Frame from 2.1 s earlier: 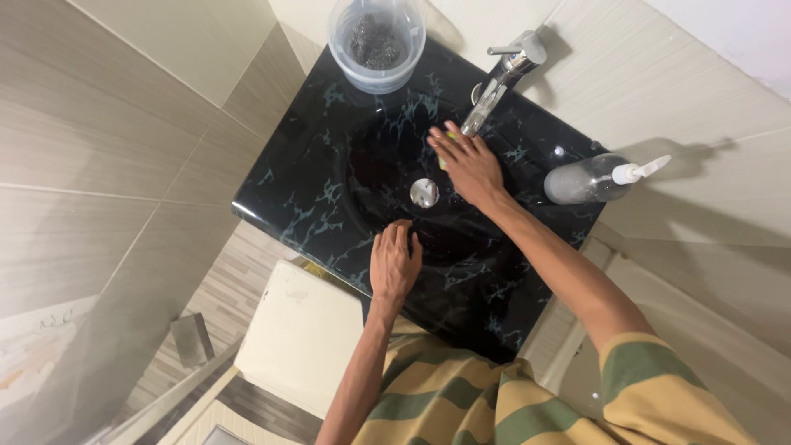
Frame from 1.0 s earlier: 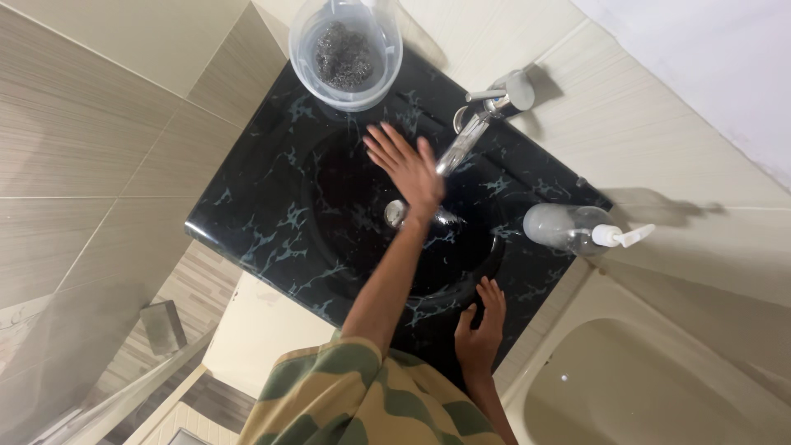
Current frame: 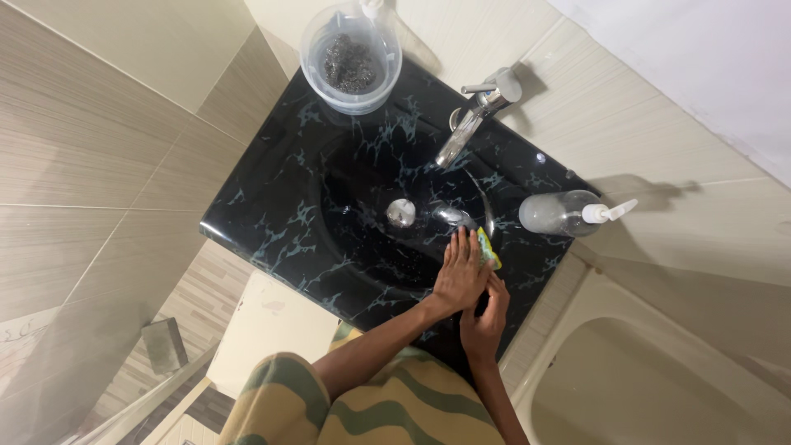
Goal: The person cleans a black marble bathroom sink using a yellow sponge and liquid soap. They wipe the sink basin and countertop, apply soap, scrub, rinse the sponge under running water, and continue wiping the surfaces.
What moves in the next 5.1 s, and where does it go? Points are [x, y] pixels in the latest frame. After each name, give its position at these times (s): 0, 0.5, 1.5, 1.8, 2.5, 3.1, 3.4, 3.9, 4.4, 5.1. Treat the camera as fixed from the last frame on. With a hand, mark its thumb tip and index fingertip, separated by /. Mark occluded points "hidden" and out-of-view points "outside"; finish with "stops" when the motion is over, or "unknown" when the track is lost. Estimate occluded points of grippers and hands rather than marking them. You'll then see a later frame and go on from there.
yellow-green sponge: [487, 250] [447, 172] [402, 247] [351, 163] [375, 210] [394, 249] [408, 253] [436, 259] [451, 232] [422, 263]
left hand: [493, 264]/[470, 231] [457, 180]/[428, 159] [381, 246]/[387, 239] [297, 197]/[304, 183] [284, 184]/[292, 175] [331, 222]/[332, 203] [360, 237]/[365, 227] [435, 272]/[428, 250] [461, 252]/[444, 219] [428, 274]/[414, 252]
right hand: [469, 292]/[484, 275] [473, 293]/[481, 276] [402, 250]/[411, 241] [343, 173]/[374, 158] [347, 221]/[364, 209] [393, 250]/[409, 236] [353, 255]/[355, 244] [425, 288]/[427, 254] [467, 276]/[467, 260] [447, 247]/[447, 231]

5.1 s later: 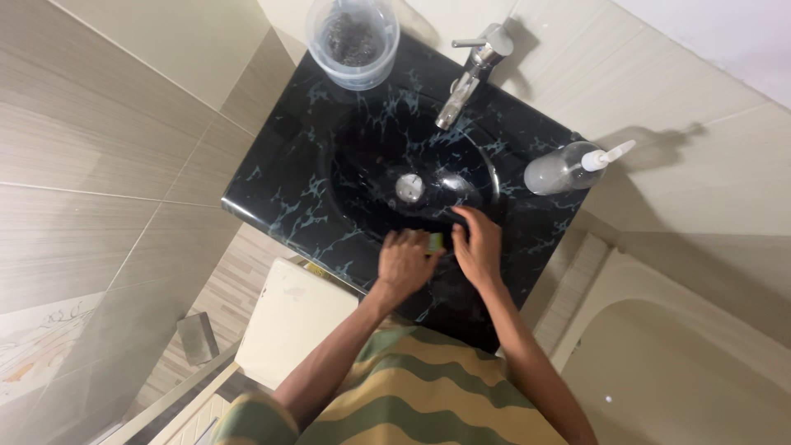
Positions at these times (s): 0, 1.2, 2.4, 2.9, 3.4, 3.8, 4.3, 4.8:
yellow-green sponge: [434, 242] [383, 230] hidden [417, 256] [426, 254] [356, 192] [399, 235] [413, 145]
left hand: [440, 253]/[425, 233] [390, 228]/[380, 220] [423, 236]/[423, 231] [424, 263]/[415, 241] [419, 260]/[415, 242] [331, 186]/[337, 166] [334, 194]/[340, 177] [321, 166]/[328, 140]
right hand: [457, 224]/[457, 209] [411, 221]/[415, 205] [431, 235]/[427, 213] [422, 272]/[423, 243] [426, 263]/[432, 234] [348, 200]/[368, 182] [386, 237]/[411, 233] [390, 138]/[429, 144]

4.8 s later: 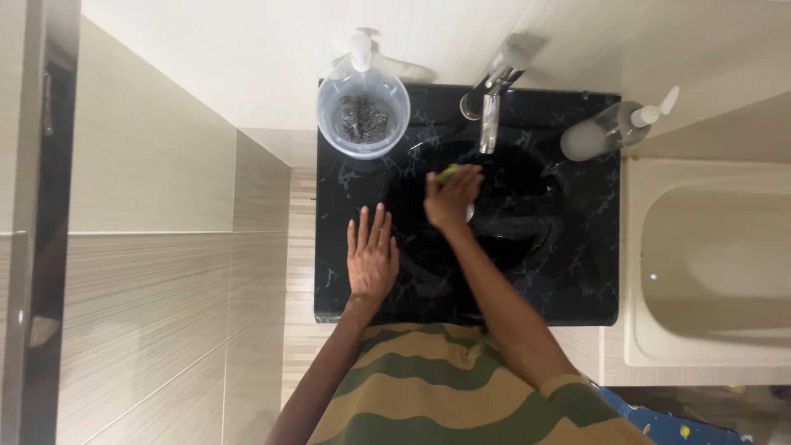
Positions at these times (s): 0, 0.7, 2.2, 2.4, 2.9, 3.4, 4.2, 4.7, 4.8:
yellow-green sponge: [449, 173] [511, 244] [463, 161] [556, 200] [416, 232] [443, 174] [437, 178] [482, 254] [503, 250]
left hand: [393, 240]/[386, 213] [482, 261]/[463, 247] [490, 146]/[453, 163] [566, 213]/[542, 195] [420, 248]/[408, 227] [376, 234]/[361, 206] [380, 235]/[365, 205] [483, 273]/[473, 248] [508, 275]/[496, 252]
right hand: [426, 178]/[462, 165] [514, 251]/[516, 225] [589, 253]/[585, 231] [584, 251]/[587, 223] [424, 248]/[424, 233] [445, 171]/[444, 173] [433, 187]/[437, 181] [472, 256]/[479, 236] [495, 255]/[501, 221]

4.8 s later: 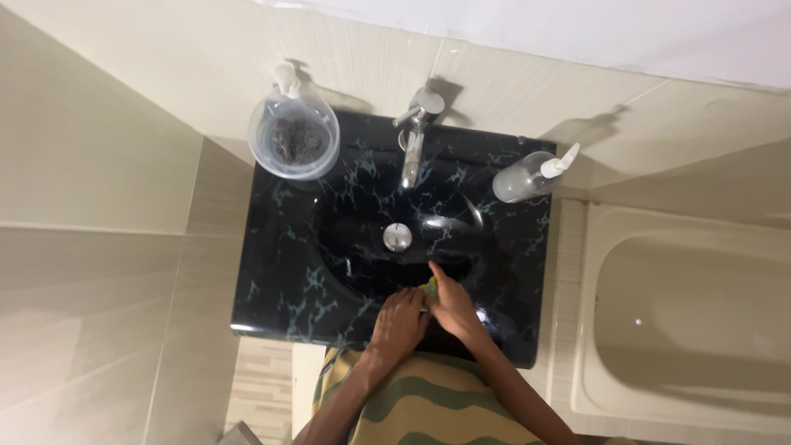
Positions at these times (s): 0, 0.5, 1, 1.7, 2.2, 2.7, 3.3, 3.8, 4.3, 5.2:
yellow-green sponge: [429, 290] [470, 275] [407, 196] [467, 236] [463, 229] [370, 185] [395, 185] [444, 201] [480, 216] [370, 176]
left hand: [428, 316]/[420, 292] [468, 297]/[454, 273] [438, 196]/[405, 202] [480, 252]/[458, 240] [472, 245]/[455, 235] [372, 199]/[354, 200] [400, 194]/[373, 186] [461, 199]/[422, 201] [494, 217]/[453, 208] [393, 172]/[354, 181]
right hand: [423, 294]/[433, 262] [477, 282]/[484, 243] [518, 273]/[526, 251] [401, 146]/[407, 121] [410, 123]/[408, 123] [496, 264]/[497, 242] [485, 247]/[486, 226] [489, 243]/[490, 227] [507, 241]/[505, 225] [494, 238]/[495, 224]

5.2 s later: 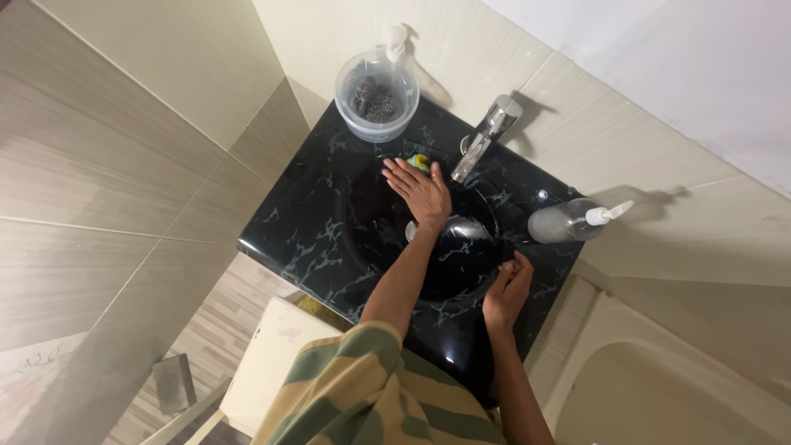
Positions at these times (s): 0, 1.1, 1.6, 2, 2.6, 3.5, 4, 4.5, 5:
yellow-green sponge: [419, 164] [409, 181] [421, 159] [432, 187] [453, 217] [459, 286] [433, 168] [429, 173] [434, 177]
left hand: [441, 170]/[403, 163] [367, 211]/[377, 206] [367, 210]/[374, 204] [356, 206]/[365, 202] [364, 234]/[363, 224] [454, 297]/[445, 271] [458, 180]/[421, 175] [450, 173]/[409, 179] [457, 180]/[413, 177]
right hand: [508, 263]/[514, 252] [399, 198]/[398, 176] [400, 170]/[412, 146] [407, 183]/[437, 176] [436, 238]/[435, 206] [486, 318]/[495, 291] [507, 332]/[513, 310] [506, 331]/[508, 312] [503, 329]/[504, 311]

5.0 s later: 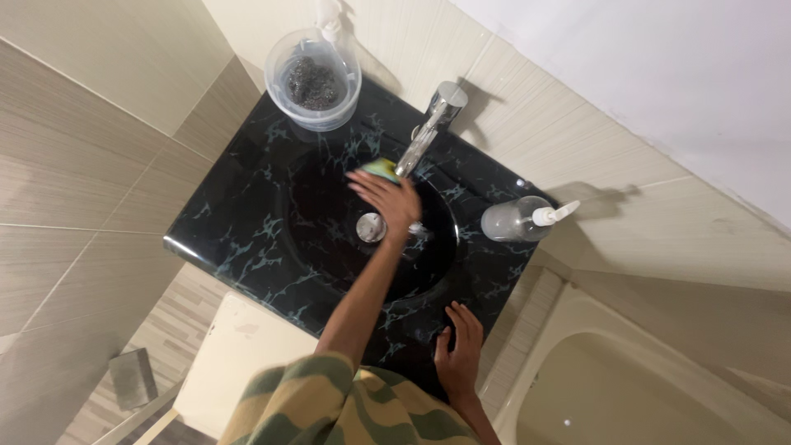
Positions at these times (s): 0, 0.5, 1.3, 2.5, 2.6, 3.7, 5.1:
yellow-green sponge: [381, 171] [370, 169] [438, 202] [364, 169] [420, 192] hidden [364, 146]
left hand: [405, 173]/[359, 171] [397, 162]/[350, 172] [451, 200]/[409, 189] [392, 170]/[354, 168] [430, 194]/[397, 178] [284, 209]/[289, 188] [275, 214]/[281, 191]
right hand: [446, 328]/[448, 310] [443, 328]/[444, 311] [443, 328]/[443, 310] [446, 325]/[447, 308] [446, 323]/[447, 307] [298, 219]/[310, 194] [347, 147]/[384, 142]

